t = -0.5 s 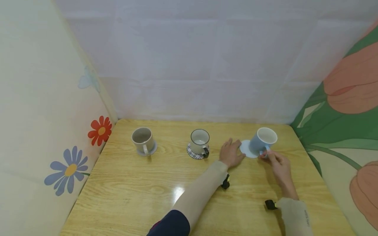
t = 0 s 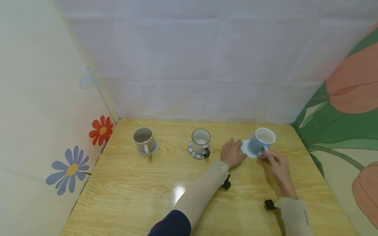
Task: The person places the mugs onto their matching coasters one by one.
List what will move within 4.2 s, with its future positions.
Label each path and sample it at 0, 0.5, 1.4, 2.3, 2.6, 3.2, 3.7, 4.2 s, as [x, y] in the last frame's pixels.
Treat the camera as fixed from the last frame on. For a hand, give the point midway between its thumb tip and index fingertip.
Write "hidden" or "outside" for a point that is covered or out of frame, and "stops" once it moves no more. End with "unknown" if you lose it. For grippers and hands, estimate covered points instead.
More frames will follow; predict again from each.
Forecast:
right hand: [269, 155] [267, 155] [263, 155] [262, 155] stops

